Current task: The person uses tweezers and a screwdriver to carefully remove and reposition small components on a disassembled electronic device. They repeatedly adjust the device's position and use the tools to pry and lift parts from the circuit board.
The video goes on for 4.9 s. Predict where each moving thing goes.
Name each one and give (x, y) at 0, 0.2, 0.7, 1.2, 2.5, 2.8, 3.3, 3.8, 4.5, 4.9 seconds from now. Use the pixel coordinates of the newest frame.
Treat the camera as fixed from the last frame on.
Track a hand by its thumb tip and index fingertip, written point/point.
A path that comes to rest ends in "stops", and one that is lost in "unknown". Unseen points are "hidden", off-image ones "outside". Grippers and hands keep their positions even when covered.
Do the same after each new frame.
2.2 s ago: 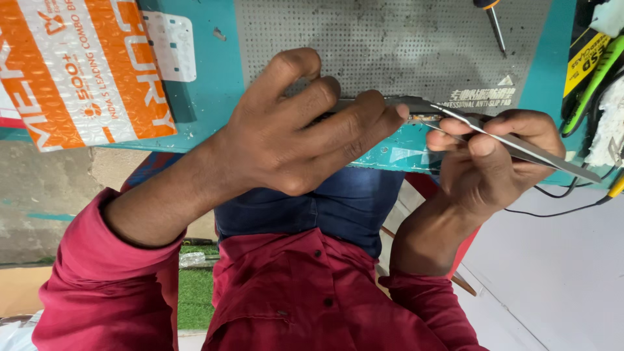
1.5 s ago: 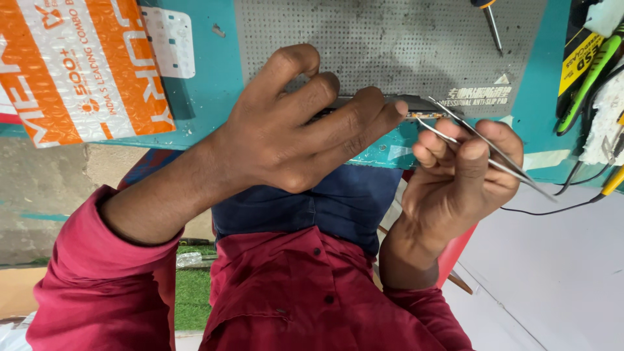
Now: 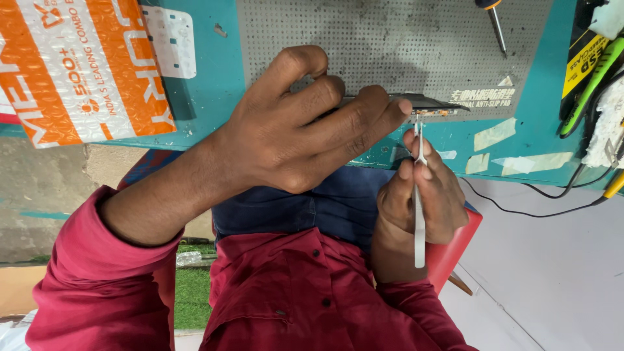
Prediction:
metal tweezers: (419, 193) (434, 203) (475, 214) (425, 195) (452, 190) (476, 185) (485, 162) (473, 186) (489, 160) (491, 153)
right hand: (409, 163)/(419, 164) (423, 166)/(440, 156) (446, 151)/(463, 143) (417, 160)/(430, 154) (437, 162)/(454, 155) (454, 153)/(470, 142) (468, 145)/(472, 130) (452, 154)/(469, 142) (471, 146)/(474, 131) (474, 144)/(473, 127)

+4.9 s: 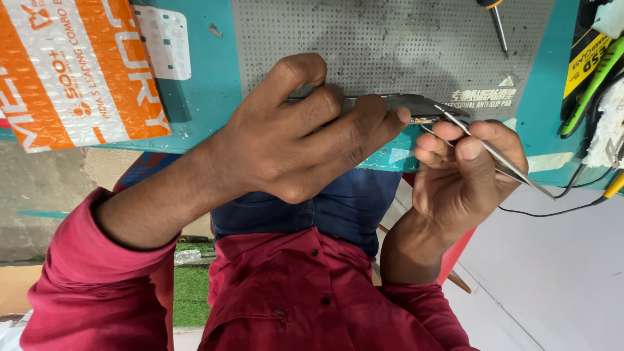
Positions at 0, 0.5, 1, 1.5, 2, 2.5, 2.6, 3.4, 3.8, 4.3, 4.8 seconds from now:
metal tweezers: (493, 154) (496, 152) (497, 147) (504, 163) (492, 177) (490, 177) (490, 177) (463, 195) (478, 174) (520, 166) (524, 142)
right hand: (476, 144)/(475, 127) (478, 139)/(474, 120) (479, 133)/(467, 115) (492, 149)/(490, 132) (473, 154)/(476, 139) (471, 155)/(476, 139) (470, 156)/(475, 140) (438, 165)/(455, 155) (453, 165)/(470, 149) (473, 154)/(478, 134) (470, 147)/(469, 121)

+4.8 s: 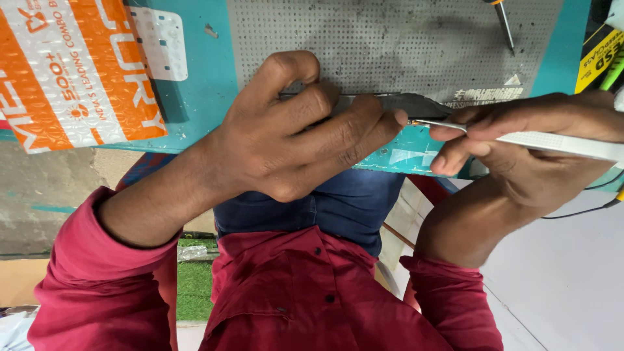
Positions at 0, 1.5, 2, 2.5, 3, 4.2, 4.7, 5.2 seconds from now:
metal tweezers: (531, 140) (517, 158) (530, 179) (482, 197) (477, 196) (516, 213) (491, 198) (481, 200)
small orange flex cable strip: (417, 123) (422, 119) (435, 119) (436, 111) stops
left hand: (371, 115)/(390, 110) (368, 119)/(394, 105) (370, 128)/(402, 104) (374, 120)/(402, 97) (373, 120)/(409, 96) (367, 120)/(402, 99) (357, 127)/(400, 100) (359, 127)/(399, 101)
right hand: (473, 146)/(472, 118) (478, 152)/(485, 138) (510, 162)/(530, 157) (465, 191)/(487, 165) (446, 177)/(477, 156) (460, 159)/(489, 148) (463, 168)/(480, 149) (461, 175)/(476, 157)

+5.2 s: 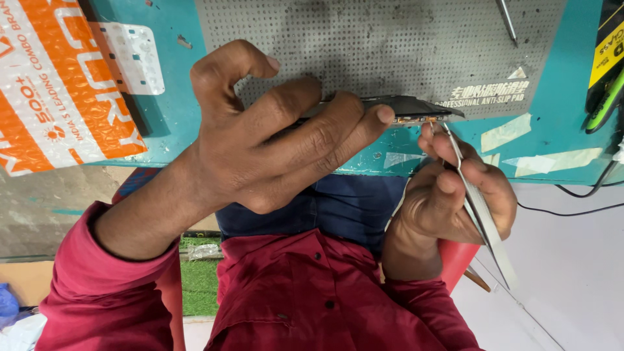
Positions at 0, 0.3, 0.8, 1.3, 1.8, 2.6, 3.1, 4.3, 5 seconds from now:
disassembled black smartphone: (366, 103) (364, 106) (362, 108) (359, 105) (350, 114) (351, 113) (353, 112) (356, 110) (360, 110)
metal tweezers: (479, 207) (503, 208) (528, 195) (544, 196) (533, 201) (558, 156) (548, 142) (525, 120) (518, 137)
small orange flex cable strip: (418, 120) (417, 123) (415, 127) (411, 124) (409, 131) (410, 133) (409, 132) (412, 129) (417, 129)
left hand: (340, 135)/(376, 109) (346, 131)/(374, 113) (343, 135)/(375, 114) (333, 138)/(367, 110) (337, 116)/(370, 120) (340, 113)/(369, 120) (339, 111)/(372, 122) (342, 112)/(378, 118) (345, 120)/(377, 117)
right hand: (457, 180)/(474, 160) (486, 188)/(515, 179) (495, 180)/(550, 176) (510, 157)/(545, 159) (483, 134)/(504, 151) (505, 128)/(511, 133) (515, 120)/(506, 126) (511, 119)/(491, 117) (526, 138)/(504, 125)

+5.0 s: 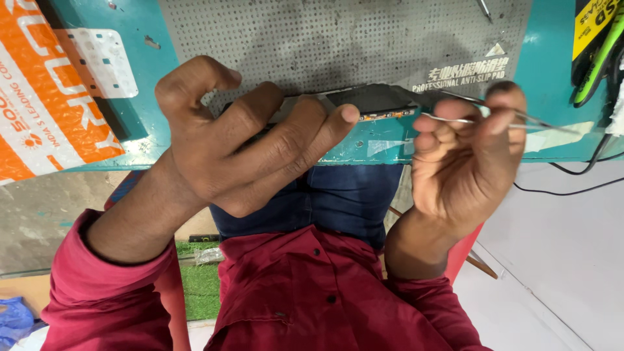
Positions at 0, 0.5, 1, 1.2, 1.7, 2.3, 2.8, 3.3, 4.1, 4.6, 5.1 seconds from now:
metal tweezers: (502, 117) (519, 176) (511, 176) (511, 174) (522, 128) (502, 105) (514, 107) (523, 102) (559, 135) (441, 39) (406, 45)
left hand: (313, 112)/(342, 106) (313, 116)/(341, 106) (310, 115)/(341, 106) (307, 118)/(340, 108) (301, 110)/(338, 109) (310, 106)/(342, 105) (305, 109)/(337, 108) (308, 118)/(336, 107) (303, 133)/(336, 105) (304, 126)/(335, 102) (302, 125)/(335, 108)
right hand: (509, 117)/(487, 105) (479, 148)/(494, 138) (470, 147)/(487, 140) (469, 142)/(487, 138) (477, 111)/(473, 104) (476, 99)/(464, 94) (470, 107)/(475, 90) (477, 109)/(478, 98) (536, 134)/(562, 99) (435, 100)/(457, 93) (374, 122)/(419, 106)

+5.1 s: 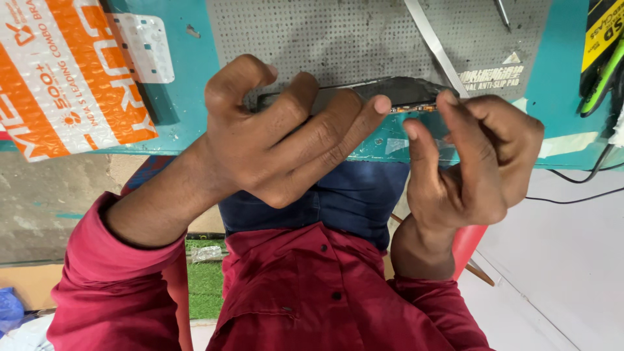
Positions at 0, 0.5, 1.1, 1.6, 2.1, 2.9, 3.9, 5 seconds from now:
disassembled black smartphone: (358, 92) (356, 92) (357, 93) (351, 95) (352, 97) (353, 97) (339, 95) (337, 95)
small orange flex cable strip: (413, 108) (414, 109) (412, 126) (413, 134) (396, 135) (406, 136) (415, 138) (412, 138)
left hand: (339, 113)/(377, 96) (340, 109)/(376, 101) (334, 108)/(373, 99) (338, 105)/(364, 101) (325, 102)/(362, 101) (332, 106)/(366, 104) (322, 112)/(356, 98) (327, 118)/(355, 103)
right hand: (401, 116)/(447, 102) (419, 96)/(448, 105) (404, 126)/(436, 141) (405, 135)/(432, 144) (385, 136)/(402, 145) (391, 135)/(425, 146) (394, 119)/(406, 125) (397, 121)/(409, 123)

